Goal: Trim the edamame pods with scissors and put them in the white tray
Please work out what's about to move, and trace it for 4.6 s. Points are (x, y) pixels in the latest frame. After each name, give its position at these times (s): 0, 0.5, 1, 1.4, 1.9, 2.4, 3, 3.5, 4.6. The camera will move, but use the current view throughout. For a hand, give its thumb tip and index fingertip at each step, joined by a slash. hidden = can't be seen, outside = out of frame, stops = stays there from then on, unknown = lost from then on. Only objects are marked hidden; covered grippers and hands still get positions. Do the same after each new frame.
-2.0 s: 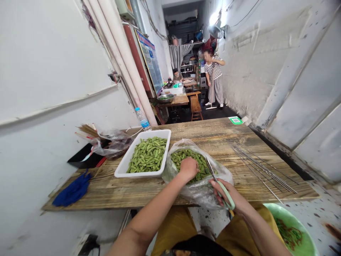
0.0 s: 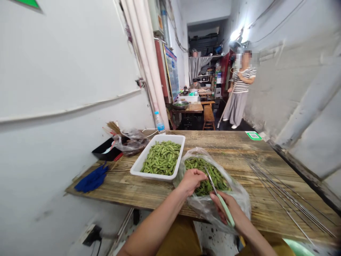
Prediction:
scissors with pale green handles: (217, 195) (236, 197) (237, 200) (228, 196) (218, 199) (224, 194) (217, 197) (237, 198) (242, 206)
small handful of edamame pods: (204, 178) (164, 143) hidden hidden hidden hidden hidden hidden hidden
small handful of edamame pods: hidden hidden hidden (212, 174) (200, 183) (199, 175) (194, 176) hidden hidden
left hand: (209, 175)/(204, 176) (173, 146)/(174, 146) (212, 179)/(211, 183) (213, 176)/(214, 176) (205, 184)/(204, 184) (204, 169)/(199, 169) (194, 167)/(192, 169) unknown
right hand: (208, 195)/(212, 200) (228, 196)/(225, 195) (229, 199)/(226, 199) (221, 197)/(218, 197) (210, 200)/(214, 207) (218, 194)/(214, 195) (210, 198)/(210, 202) (231, 196)/(225, 201) (233, 204)/(229, 204)

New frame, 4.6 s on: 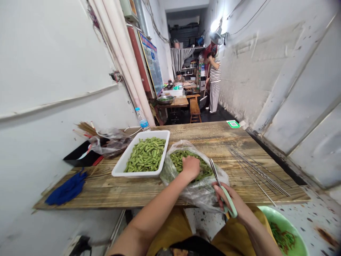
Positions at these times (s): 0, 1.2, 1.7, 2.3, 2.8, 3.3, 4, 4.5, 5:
scissors with pale green handles: (221, 186) (209, 182) (205, 183) (210, 180) (206, 181) (204, 180) (215, 181) (214, 183) (206, 183)
small handful of edamame pods: hidden (192, 162) (191, 169) (185, 161) (188, 169) (188, 171) hidden hidden hidden
left hand: (199, 168)/(199, 168) (191, 165)/(197, 161) (194, 168)/(193, 175) (190, 159)/(188, 159) (193, 161)/(187, 163) (194, 165)/(188, 166) (197, 171)/(195, 173) (199, 167)/(198, 168) (196, 171)/(196, 171)
right hand: (213, 186)/(211, 187) (202, 184)/(201, 185) (198, 187)/(199, 187) (203, 180)/(201, 182) (200, 180)/(199, 184) (195, 182)/(202, 190) (209, 180)/(207, 183) (207, 183)/(205, 182) (199, 186)/(200, 187)

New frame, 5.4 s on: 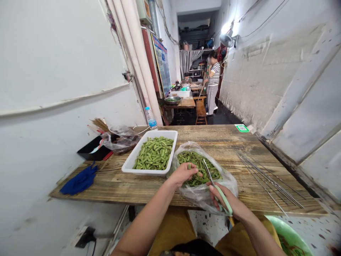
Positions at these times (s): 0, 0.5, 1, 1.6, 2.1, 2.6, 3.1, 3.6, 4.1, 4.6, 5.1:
scissors with pale green handles: (214, 185) (213, 187) (213, 186) (224, 183) (226, 186) (225, 187) (224, 188) (214, 188) (214, 185) (213, 183) (210, 185)
small handful of edamame pods: hidden hidden hidden hidden hidden hidden (204, 164) (198, 170) (194, 166) (196, 171) (191, 170)
left hand: (201, 170)/(197, 170) (203, 167)/(197, 166) (203, 168)/(196, 168) (161, 144)/(160, 140) (203, 169)/(204, 172) (206, 164)/(207, 167) (206, 166)/(207, 166) (201, 173)/(202, 173) (200, 162)/(195, 162) (203, 166)/(196, 168) (195, 163)/(189, 166)
right hand: (208, 186)/(208, 191) (208, 186)/(205, 192) (207, 187)/(208, 195) (219, 184)/(215, 184) (220, 185)/(216, 185) (220, 186)/(216, 187) (217, 187)/(215, 189) (207, 189)/(209, 195) (210, 185)/(208, 190) (207, 183)/(209, 192) (205, 186)/(207, 193)

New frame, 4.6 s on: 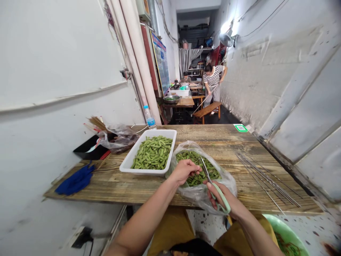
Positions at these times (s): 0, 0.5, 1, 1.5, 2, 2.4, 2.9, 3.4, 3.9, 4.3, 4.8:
scissors with pale green handles: (212, 183) (209, 184) (231, 182) (232, 186) (216, 186) (210, 185) (212, 184) (211, 186) (221, 183) (221, 185) (210, 188)
small handful of edamame pods: hidden hidden hidden hidden (200, 168) (196, 171) (195, 170) (191, 171) hidden hidden hidden
small handful of edamame pods: hidden hidden hidden hidden hidden hidden hidden hidden hidden (202, 163) (195, 171)
left hand: (203, 166)/(195, 168) (194, 163)/(188, 165) (186, 152)/(189, 153) (215, 170)/(215, 170) (203, 170)/(202, 171) (200, 172)/(199, 172) (198, 164)/(194, 166) (193, 163)/(189, 166) (200, 162)/(198, 163) (203, 165)/(203, 166) (198, 174)/(198, 177)
right hand: (206, 183)/(208, 192) (204, 186)/(206, 193) (227, 180)/(220, 181) (228, 186)/(222, 185) (209, 189)/(208, 190) (202, 189)/(205, 193) (207, 185)/(207, 192) (205, 186)/(209, 194) (215, 181)/(214, 187) (214, 185)/(213, 188) (204, 189)/(210, 197)

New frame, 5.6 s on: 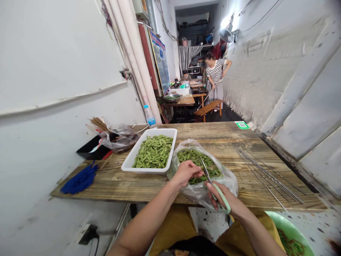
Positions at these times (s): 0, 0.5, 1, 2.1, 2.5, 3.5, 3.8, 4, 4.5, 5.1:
scissors with pale green handles: (212, 183) (224, 182) (225, 184) (212, 183) (213, 180) (223, 178) (224, 179) (226, 181) (227, 185) (215, 183)
small handful of edamame pods: hidden hidden (202, 158) (197, 168) (196, 161) (154, 139) hidden hidden hidden hidden
left hand: (204, 167)/(196, 169) (201, 164)/(203, 160) (204, 160)/(204, 161) (202, 170)/(200, 172) (201, 155)/(197, 159) (158, 140)/(157, 139) (198, 167)/(200, 168) (208, 176)/(205, 175) (204, 175)/(204, 174) (201, 168)/(201, 168)
right hand: (205, 185)/(210, 194) (220, 181)/(218, 190) (219, 183)/(218, 189) (205, 185)/(210, 191) (210, 179)/(206, 185) (220, 178)/(214, 181) (221, 179)/(215, 181) (223, 182)/(218, 183) (223, 185)/(218, 187) (209, 184)/(208, 186)

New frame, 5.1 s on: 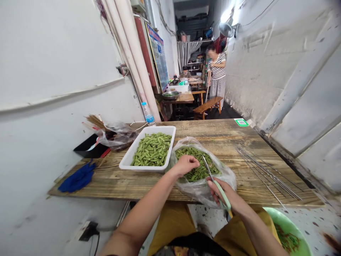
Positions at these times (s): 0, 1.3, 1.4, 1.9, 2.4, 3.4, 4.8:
scissors with pale green handles: (214, 181) (209, 178) (209, 178) (208, 179) (223, 176) (224, 181) (210, 181)
left hand: (200, 165)/(199, 166) (198, 158)/(195, 161) (198, 158)/(195, 161) (196, 161)/(195, 163) (192, 158)/(194, 159) (202, 165)/(203, 166) (199, 168)/(199, 170)
right hand: (208, 181)/(206, 184) (204, 178)/(205, 188) (203, 178)/(204, 188) (201, 180)/(207, 189) (221, 175)/(214, 177) (218, 181)/(216, 186) (206, 187)/(209, 191)

